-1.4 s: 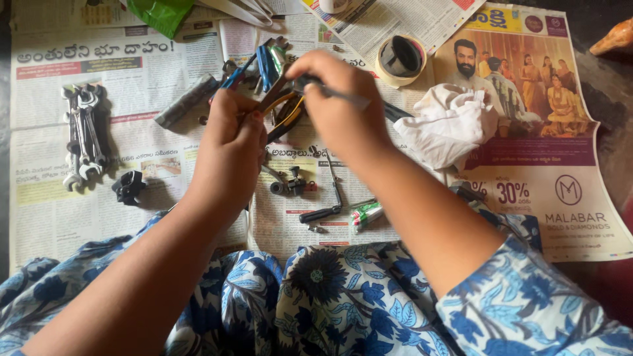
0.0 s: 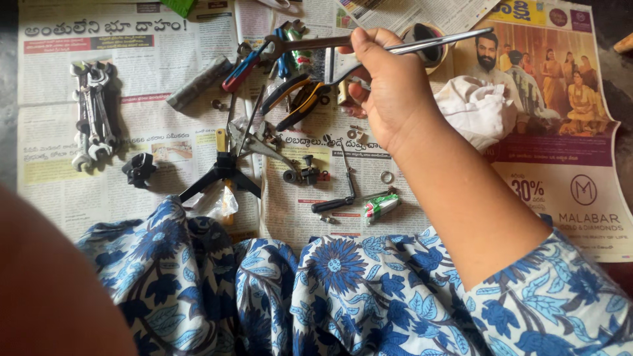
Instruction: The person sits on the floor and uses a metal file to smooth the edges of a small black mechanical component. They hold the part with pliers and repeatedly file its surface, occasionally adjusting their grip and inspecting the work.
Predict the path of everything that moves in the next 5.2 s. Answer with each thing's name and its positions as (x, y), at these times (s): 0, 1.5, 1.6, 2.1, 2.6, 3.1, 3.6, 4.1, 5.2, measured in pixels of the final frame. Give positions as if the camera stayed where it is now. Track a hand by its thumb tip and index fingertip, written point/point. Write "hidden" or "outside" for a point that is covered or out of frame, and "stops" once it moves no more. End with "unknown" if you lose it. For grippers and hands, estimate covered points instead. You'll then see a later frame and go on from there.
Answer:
black brush with long tapered handle: (396, 51) (320, 121) (333, 67) (339, 70) (336, 84) (317, 95) (342, 79) (327, 90) (336, 102)
rusty dark metal spanner: (324, 43) (233, 79) (255, 84) (259, 106) (264, 109) (260, 103) (265, 99) (270, 99) (264, 104)
left hand: (250, 78)/(258, 77) (239, 87)/(264, 85) (254, 101)/(271, 100) (263, 116)/(272, 116) (270, 119)/(280, 108) (262, 115)/(273, 108) (259, 112)/(269, 103) (264, 113)/(274, 104) (254, 106)/(257, 91)
right hand: (361, 33)/(356, 42) (270, 88)/(259, 76) (302, 59)/(293, 52) (291, 92)/(276, 61) (289, 102)/(276, 78) (292, 94)/(278, 75) (298, 88)/(285, 69) (299, 93)/(292, 77) (281, 101)/(276, 85)

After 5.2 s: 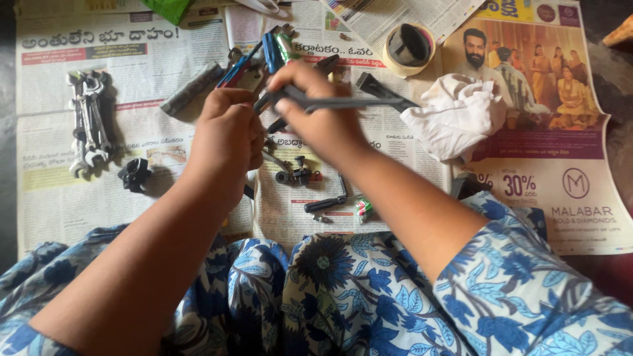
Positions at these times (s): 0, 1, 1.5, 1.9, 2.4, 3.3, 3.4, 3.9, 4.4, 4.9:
black brush with long tapered handle: (328, 103) (343, 76) (321, 87) (324, 86) (327, 84) (330, 84) (344, 69) (345, 65) (346, 74) (343, 77)
rusty dark metal spanner: (258, 107) (271, 110) (265, 110) (268, 110) (265, 117) (260, 119) (275, 116) (276, 113) (282, 115) (274, 118)
left hand: (248, 109)/(251, 94) (263, 127)/(268, 115) (259, 125)/(264, 114) (261, 125)/(266, 114) (258, 123)/(262, 113) (260, 121)/(265, 114) (265, 124)/(271, 117) (267, 126)/(273, 119) (272, 126)/(277, 122) (267, 120)/(271, 115)
right hand: (274, 104)/(268, 88) (297, 84)/(290, 66) (277, 98)/(271, 80) (281, 96)/(276, 78) (273, 101)/(267, 83) (276, 109)/(265, 93) (294, 96)/(283, 78) (294, 94)/(285, 78) (300, 99)/(287, 85) (285, 107)/(271, 92)

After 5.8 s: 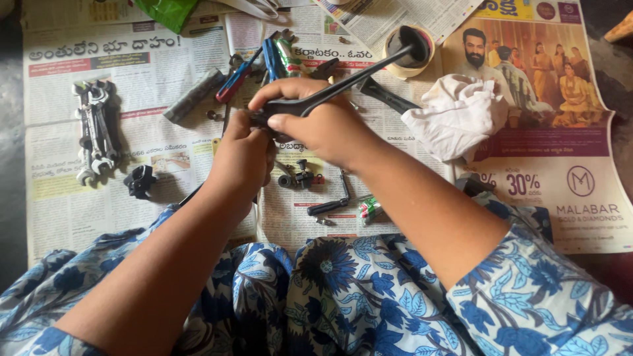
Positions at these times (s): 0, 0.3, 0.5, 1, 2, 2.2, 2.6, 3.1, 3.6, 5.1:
black brush with long tapered handle: (330, 91) (345, 79) (346, 75) (358, 76) (336, 90) (351, 77) (352, 76) (352, 74) (340, 74) (362, 58)
rusty dark metal spanner: (267, 127) (280, 122) (280, 122) (288, 123) (270, 131) (283, 121) (287, 119) (286, 120) (262, 107) (291, 118)
left hand: (269, 130)/(271, 123) (273, 130)/(276, 126) (273, 129)/(277, 125) (278, 134)/(284, 129) (261, 129)/(266, 120) (270, 136)/(277, 127) (273, 137)/(280, 129) (275, 135)/(283, 123) (261, 112)/(269, 106) (283, 139)/(295, 131)
right hand: (278, 119)/(262, 104) (290, 108)/(278, 93) (296, 106)/(283, 89) (305, 99)/(294, 83) (281, 121)/(267, 106) (299, 105)/(288, 88) (311, 102)/(301, 86) (323, 96)/(310, 92) (291, 108)/(290, 111) (309, 93)/(297, 77)

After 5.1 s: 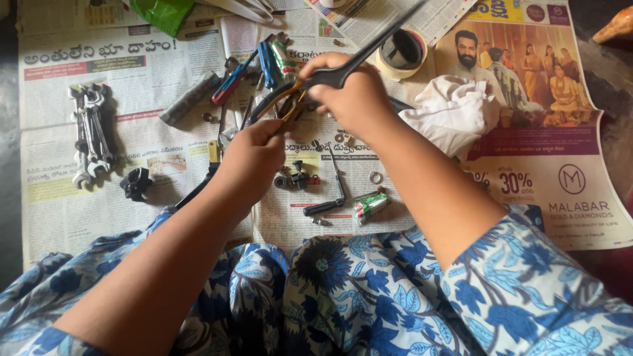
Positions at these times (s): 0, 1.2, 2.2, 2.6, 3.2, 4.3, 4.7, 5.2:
black brush with long tapered handle: (358, 59) (334, 61) (325, 90) (335, 83) (345, 83) (326, 84) (327, 79) (330, 75)
rusty dark metal spanner: (288, 119) (283, 116) (260, 124) (262, 121) (275, 116) (264, 124) (268, 128) (276, 125)
left hand: (281, 140)/(292, 132) (273, 134)/(287, 128) (268, 133)/(276, 128) (268, 133)/(280, 126) (275, 132)/(288, 119) (267, 133)/(278, 124) (271, 134)/(283, 132) (274, 134)/(286, 127)
right hand: (306, 94)/(294, 78) (300, 100)/(291, 86) (276, 122)/(266, 106) (281, 119)/(270, 101) (295, 106)/(287, 91) (284, 122)/(272, 110) (281, 131)/(274, 118) (289, 117)/(283, 105)

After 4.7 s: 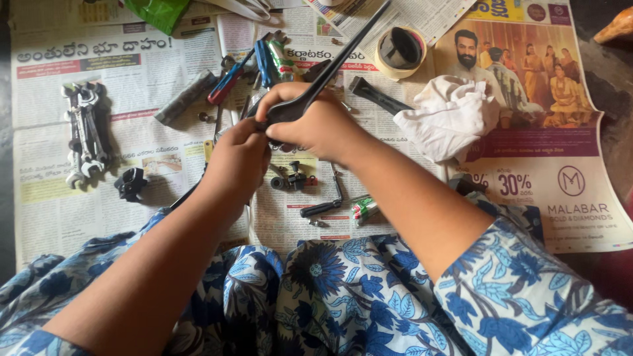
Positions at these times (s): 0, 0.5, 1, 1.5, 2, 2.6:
black brush with long tapered handle: (322, 80) (326, 75) (317, 69) (314, 73) (310, 76) (305, 75)
right hand: (276, 132)/(269, 119) (284, 118)/(278, 106) (288, 114)/(282, 106) (284, 123)/(279, 114) (280, 132)/(277, 124) (281, 123)/(279, 117)

